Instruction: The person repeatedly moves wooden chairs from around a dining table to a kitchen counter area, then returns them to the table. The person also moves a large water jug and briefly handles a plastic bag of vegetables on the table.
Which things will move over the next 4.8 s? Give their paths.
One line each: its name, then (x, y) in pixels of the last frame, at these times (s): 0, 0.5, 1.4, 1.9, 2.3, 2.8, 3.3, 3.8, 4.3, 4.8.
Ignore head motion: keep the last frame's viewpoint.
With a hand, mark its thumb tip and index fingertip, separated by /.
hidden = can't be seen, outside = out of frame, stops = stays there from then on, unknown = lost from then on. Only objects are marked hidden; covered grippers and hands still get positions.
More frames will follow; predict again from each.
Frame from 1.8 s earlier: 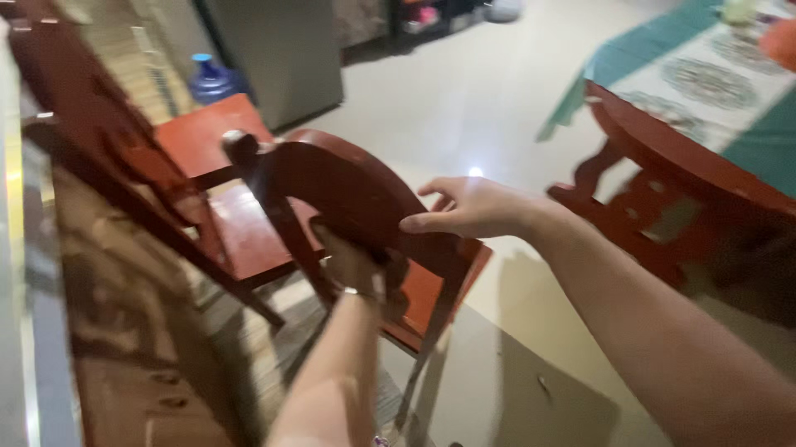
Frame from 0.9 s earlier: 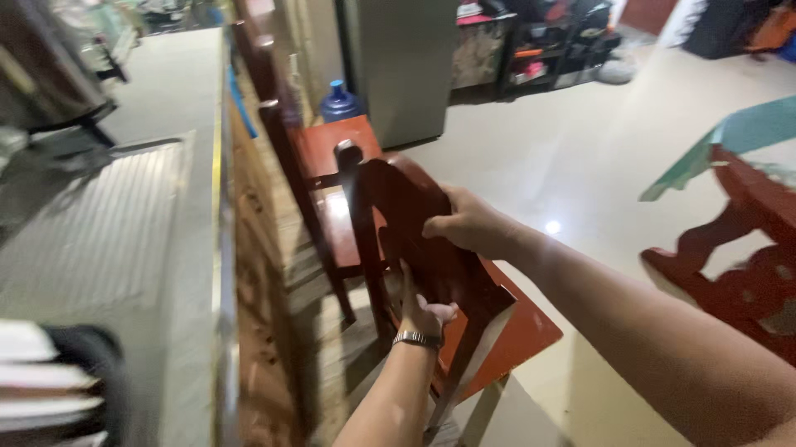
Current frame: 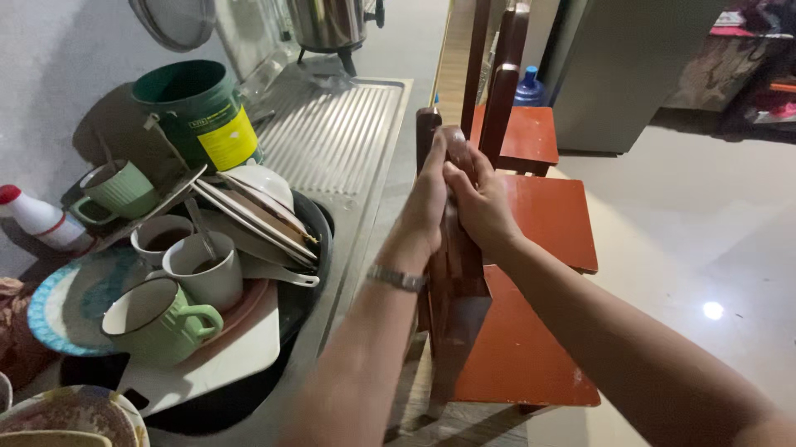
red-brown carved wooden chair: (473, 304) (470, 298) outside stops
red-brown carved wooden chair: (516, 205) (516, 205) (516, 205) (516, 205) (516, 205) (409, 147) (365, 170) (306, 181) (301, 171) (301, 171)
left hand: (432, 132)/(462, 148) (489, 83)/(447, 108) (589, 123)/(532, 111) (410, 86)/(351, 60) (344, 100)/(281, 57) (305, 142)/(247, 146) (253, 176)/(193, 169) (177, 181)/(111, 177) (219, 112)/(121, 144) (310, 54)/(243, 18)
right hand: (449, 167)/(450, 149) (456, 128)/(448, 110) (677, 133)/(678, 126) (465, 95)/(473, 48) (391, 88)/(370, 4) (357, 113)/(312, 49) (288, 112)/(256, 73) (223, 116)/(196, 71) (259, 100)/(209, 43) (345, 49)/outside

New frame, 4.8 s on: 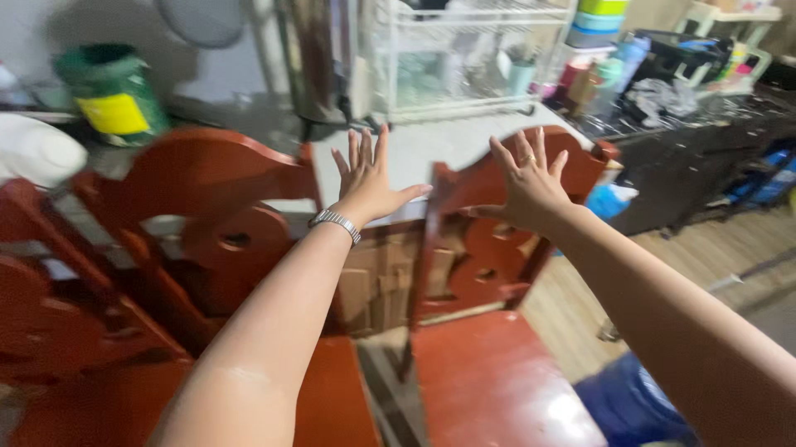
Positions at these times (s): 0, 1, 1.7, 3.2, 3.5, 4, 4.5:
red-brown carved wooden chair: (483, 283) (508, 272) (469, 239) hidden hidden hidden hidden
left hand: (424, 194)/(379, 126) (463, 198)/(439, 184) (418, 171)/(397, 153) unknown
right hand: (476, 218)/(497, 141) (520, 182)/(536, 138) (469, 158)/(494, 107) unknown

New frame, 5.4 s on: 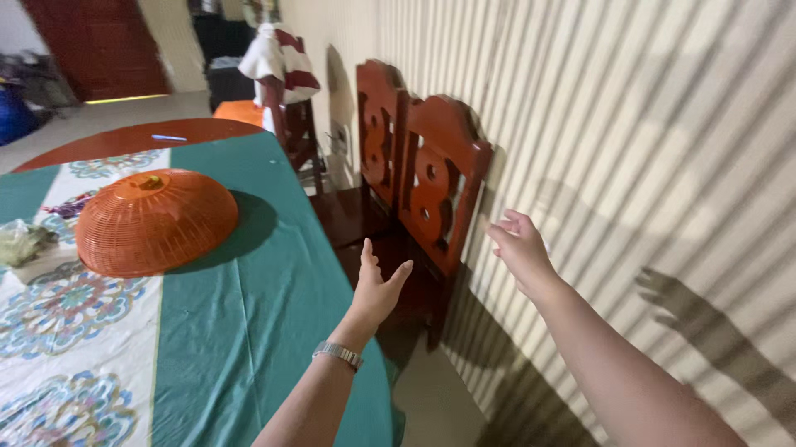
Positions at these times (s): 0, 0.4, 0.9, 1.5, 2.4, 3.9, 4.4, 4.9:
red-brown carved wooden chair: (423, 236) (423, 236) (425, 219) (424, 239) (455, 308) outside outside hidden
left hand: (410, 264)/(365, 242) (425, 211)/(383, 197) (470, 213)/(434, 186) (484, 216)/(459, 217) (486, 324)/(464, 281) outside unknown
right hand: (487, 226)/(506, 215) (479, 177)/(502, 167) (460, 172)/(487, 145) (464, 189)/(476, 169) (441, 292)/(479, 279) outside unknown

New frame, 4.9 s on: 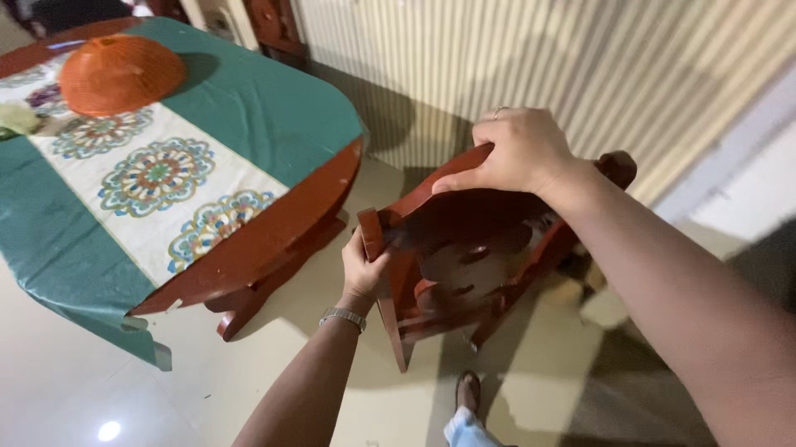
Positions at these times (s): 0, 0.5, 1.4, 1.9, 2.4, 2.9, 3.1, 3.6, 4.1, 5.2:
red-brown carved wooden chair: (460, 261) (487, 340) (542, 375) (562, 369) (685, 379) outside outside outside outside outside
left hand: (394, 242)/(387, 220) (418, 329)/(412, 303) (702, 443)/(657, 348) outside/(725, 347) outside outside outside outside outside outside
right hand: (445, 196)/(501, 158) (488, 305)/(570, 273) (710, 325)/(738, 312) outside outside outside outside outside outside outside

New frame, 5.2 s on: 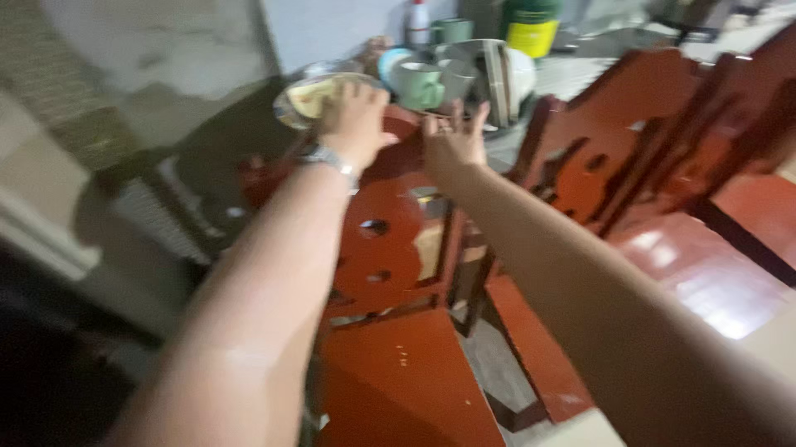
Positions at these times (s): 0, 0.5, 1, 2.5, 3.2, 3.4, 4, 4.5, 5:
red-brown carved wooden chair: (377, 279) (431, 317) (518, 361) hidden hidden hidden hidden hidden hidden
left hand: (394, 145)/(379, 90) (440, 167)/(442, 106) outside unknown
right hand: (424, 164)/(430, 110) (530, 236)/(541, 179) outside unknown

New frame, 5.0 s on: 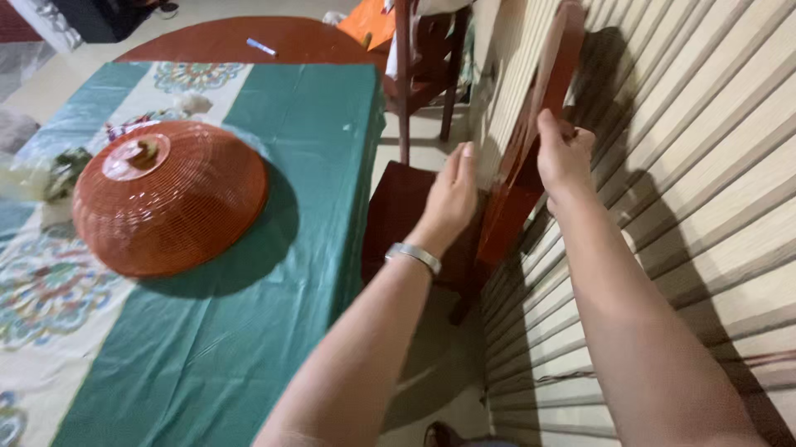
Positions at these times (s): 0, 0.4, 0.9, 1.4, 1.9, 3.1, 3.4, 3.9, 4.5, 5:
red-brown carved wooden chair: (485, 205) (464, 234) (439, 283) (430, 293) (439, 397) outside outside outside hidden hidden
left hand: (468, 152)/(464, 147) (450, 184)/(460, 165) (351, 211)/(346, 232) (319, 235)/(322, 251) (280, 323)/(289, 334) outside outside outside unknown
right hand: (543, 114)/(581, 133) (475, 172)/(482, 235) (485, 145)/(486, 154) (506, 135)/(536, 156) (488, 376)/(553, 350) unknown

